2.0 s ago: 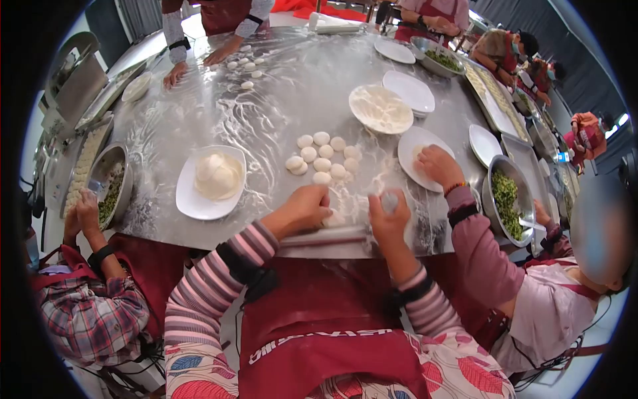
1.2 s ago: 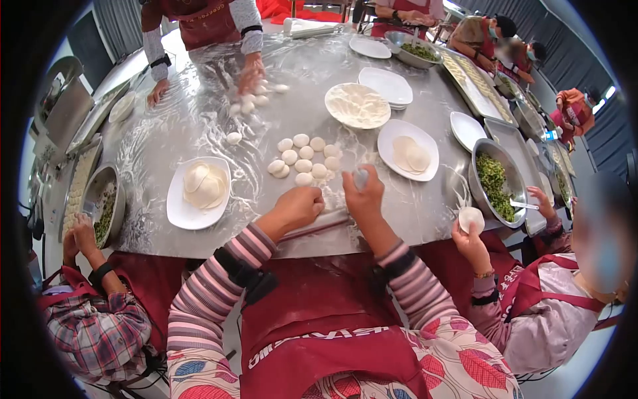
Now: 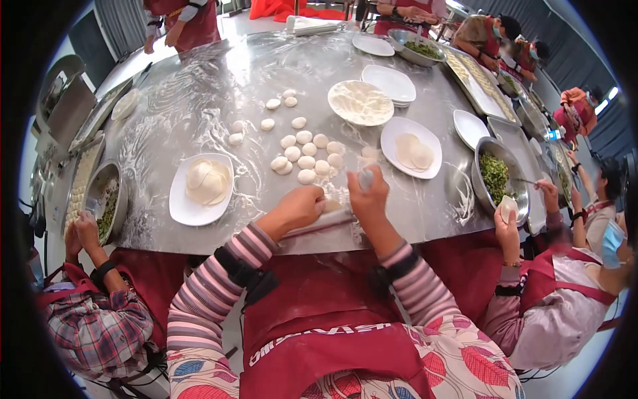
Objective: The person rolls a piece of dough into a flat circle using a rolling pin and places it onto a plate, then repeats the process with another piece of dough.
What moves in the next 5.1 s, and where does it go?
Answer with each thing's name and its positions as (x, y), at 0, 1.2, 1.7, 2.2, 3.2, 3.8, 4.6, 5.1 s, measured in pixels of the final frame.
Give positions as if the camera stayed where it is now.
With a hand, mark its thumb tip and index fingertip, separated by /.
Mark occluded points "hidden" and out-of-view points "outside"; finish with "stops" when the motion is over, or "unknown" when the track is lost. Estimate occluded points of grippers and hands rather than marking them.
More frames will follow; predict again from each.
rolling pin with upright handle: (321, 222) (305, 243) (322, 244) (331, 240) (316, 224) (313, 240) stops
piece of white dough: (331, 205) (300, 209) (206, 180) stops
piece of white dough: hidden hidden hidden hidden (329, 199) (326, 216) stops
left hand: (323, 207)/(320, 205) (291, 214)/(287, 201) (333, 164)/(332, 154) (366, 168)/(364, 160) (326, 206)/(323, 205) (317, 211)/(314, 209) stops
right hand: (350, 174)/(362, 172) (362, 211)/(371, 212) (359, 207)/(373, 206) (358, 210)/(372, 206) (349, 178)/(360, 176) (355, 194)/(367, 192) (356, 201)/(365, 196) (358, 200)/(370, 199)

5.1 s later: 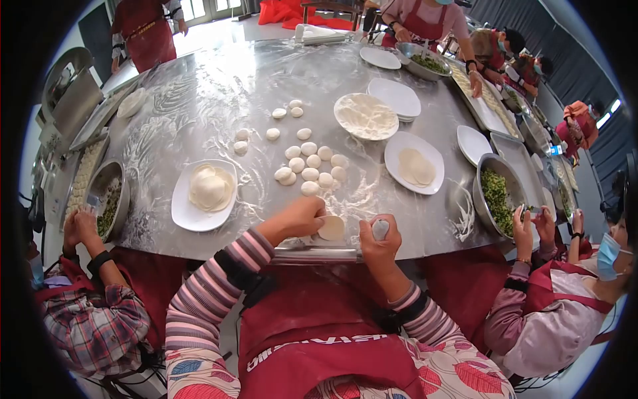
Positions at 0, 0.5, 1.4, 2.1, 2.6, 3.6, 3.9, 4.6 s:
rolling pin with upright handle: (317, 254) (318, 248) (319, 239) (314, 245) (300, 253) (321, 250) (323, 255) (320, 233)
piece of white dough: (331, 227) (330, 228) (328, 222) (330, 223) (223, 187) (213, 190) stops
piece of white dough: (310, 188) (310, 188) (310, 188) (310, 188) (310, 188) (328, 232) (326, 233) (330, 216)
left hand: (323, 221)/(320, 219) (325, 223)/(322, 220) (323, 214)/(321, 212) (320, 226)/(317, 220) (220, 179)/(214, 170) (322, 227)/(321, 223) (325, 227)/(324, 223) (326, 214)/(324, 211)
right hand: (360, 214)/(372, 213) (359, 210)/(371, 207) (356, 194)/(368, 193) (360, 206)/(369, 206) (360, 220)/(371, 219) (363, 208)/(375, 205) (363, 213)/(374, 208) (354, 184)/(365, 179)

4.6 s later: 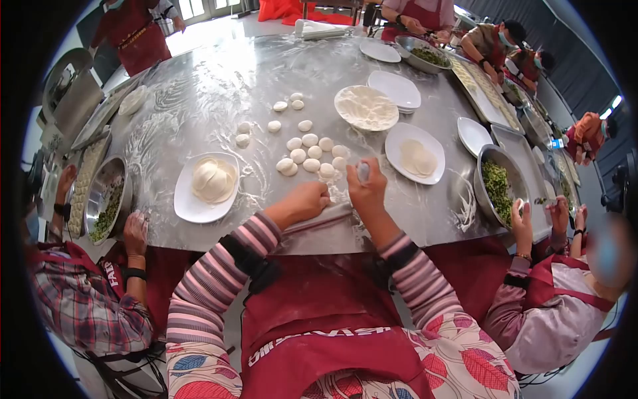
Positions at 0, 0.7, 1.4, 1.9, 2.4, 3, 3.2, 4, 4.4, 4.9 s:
rolling pin with upright handle: (319, 219) (316, 235) (320, 219) (315, 229) (298, 238) (312, 242) (311, 241) (316, 224) (320, 218) (313, 230)
piece of white dough: (330, 203) (330, 214) (333, 204) (331, 209) (216, 178) (211, 177) stops
piece of white dough: (284, 165) (284, 165) (284, 165) (284, 165) (284, 165) (313, 195) (312, 196) (326, 208) (330, 203) (326, 214)
piece of white dough: (289, 171) (289, 171) (289, 171) (289, 171) (289, 171) (304, 179) (310, 182) (321, 182) stops
left hand: (326, 201)/(323, 199) (317, 212)/(317, 209) (327, 199)/(324, 199) (321, 212)/(314, 208) (234, 165)/(232, 163) (315, 197)/(306, 193) (310, 185)/(301, 178) (322, 210)/(319, 206) (329, 204)/(325, 203) (322, 212)/(320, 209)
right hand: (352, 170)/(363, 165) (360, 196)/(371, 192) (353, 174)/(365, 169) (358, 187)/(368, 181) (359, 201)/(369, 197) (359, 208)/(370, 204) (359, 207)/(369, 204) (351, 177)/(362, 173) (353, 174)/(365, 169) (357, 187)/(370, 182)

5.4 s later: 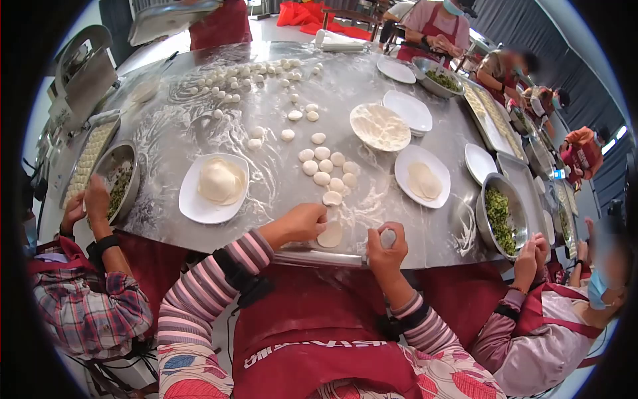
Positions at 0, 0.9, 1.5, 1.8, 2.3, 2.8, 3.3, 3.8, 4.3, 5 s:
rolling pin with upright handle: (317, 258) (323, 249) (324, 230) (310, 256) (310, 255) (320, 255) (325, 239) (324, 229) (321, 238) (326, 237)
piece of white dough: (330, 233) (334, 230) (336, 214) (322, 224) (233, 188) stops
piece of white dough: (332, 199) (332, 199) (332, 199) (332, 199) (332, 199) (329, 224) (335, 225) (336, 214) (331, 223) (340, 223)
left hand: (322, 227)/(320, 222) (323, 227)/(322, 226) (330, 215)/(328, 211) (316, 229)/(310, 223) (307, 196)/(301, 191) (326, 218)/(322, 213) (330, 222)/(328, 218) (333, 214)/(330, 209) (329, 216)/(324, 211) (332, 221)/(329, 217)
right hand: (370, 224)/(380, 220) (370, 213)/(382, 210) (360, 182)/(372, 178) (369, 234)/(381, 230) (371, 230)/(380, 228) (370, 223)/(383, 219) (367, 198)/(379, 193) (361, 185)/(373, 181) (364, 196)/(376, 192) (366, 193)/(377, 188)

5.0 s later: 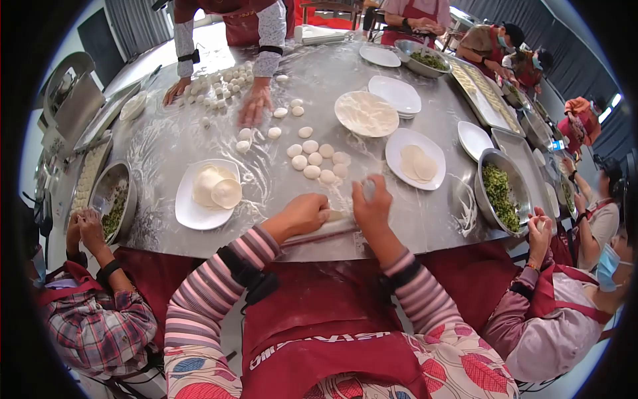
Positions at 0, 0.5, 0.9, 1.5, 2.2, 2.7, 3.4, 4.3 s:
rolling pin with upright handle: (320, 231) (321, 226) (323, 224) (314, 250) (303, 253) (320, 256) (318, 227) (317, 225)
piece of white dough: (335, 215) (335, 209) (338, 206) (326, 228) (246, 202) (222, 192) stops
piece of white dough: (327, 177) (327, 177) (327, 177) (327, 177) (327, 177) (330, 176) (329, 207) (329, 208)
left hand: (326, 215)/(323, 210) (327, 211)/(324, 206) (330, 208)/(328, 203) (316, 219)/(316, 217) (230, 192)/(230, 191) (327, 196)/(333, 180) (328, 211)/(325, 207) (323, 209)/(322, 205)
right hand: (356, 182)/(366, 177) (355, 181)/(367, 176) (352, 175)/(362, 169) (360, 202)/(373, 196) (365, 222)/(376, 219) (366, 228)/(377, 225) (350, 176)/(361, 171) (349, 173)/(361, 167)

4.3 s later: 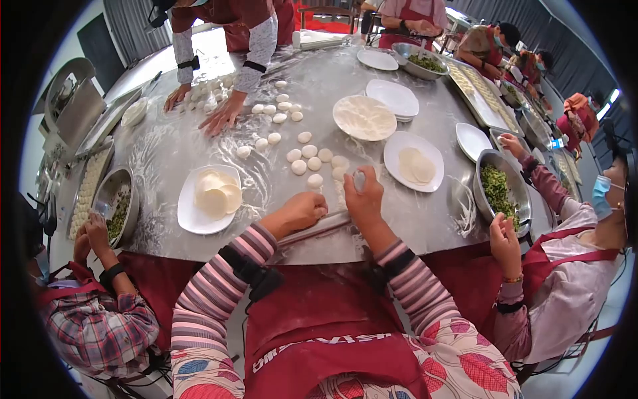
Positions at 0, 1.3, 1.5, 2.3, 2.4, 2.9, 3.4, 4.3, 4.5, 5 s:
rolling pin with upright handle: (316, 227) (317, 225) (315, 254) (315, 243) (314, 254) (311, 256) (305, 254) (315, 242) (319, 228) (318, 230)
piece of white dough: (328, 211) (332, 208) (329, 223) (328, 224) (326, 229) (318, 226) (191, 195) stops
piece of white dough: (315, 181) (315, 181) (315, 181) (315, 181) (315, 181) (315, 181) (315, 181) (320, 221) (328, 211) (332, 213)
left hand: (322, 212)/(321, 209) (324, 211)/(320, 209) (319, 217)/(316, 215) (321, 212)/(320, 210) (317, 219)/(317, 217) (311, 220)/(307, 218) (268, 180)/(265, 176) (314, 212)/(310, 211) (324, 210)/(318, 209) (326, 212)/(325, 210)
right hand: (347, 176)/(358, 170) (347, 174)/(357, 170) (361, 208)/(371, 203) (358, 200)/(369, 195) (362, 215)/(374, 211) (363, 219)/(373, 215) (364, 219)/(375, 216) (356, 192)/(366, 188) (351, 182)/(362, 176) (350, 181)/(362, 175)

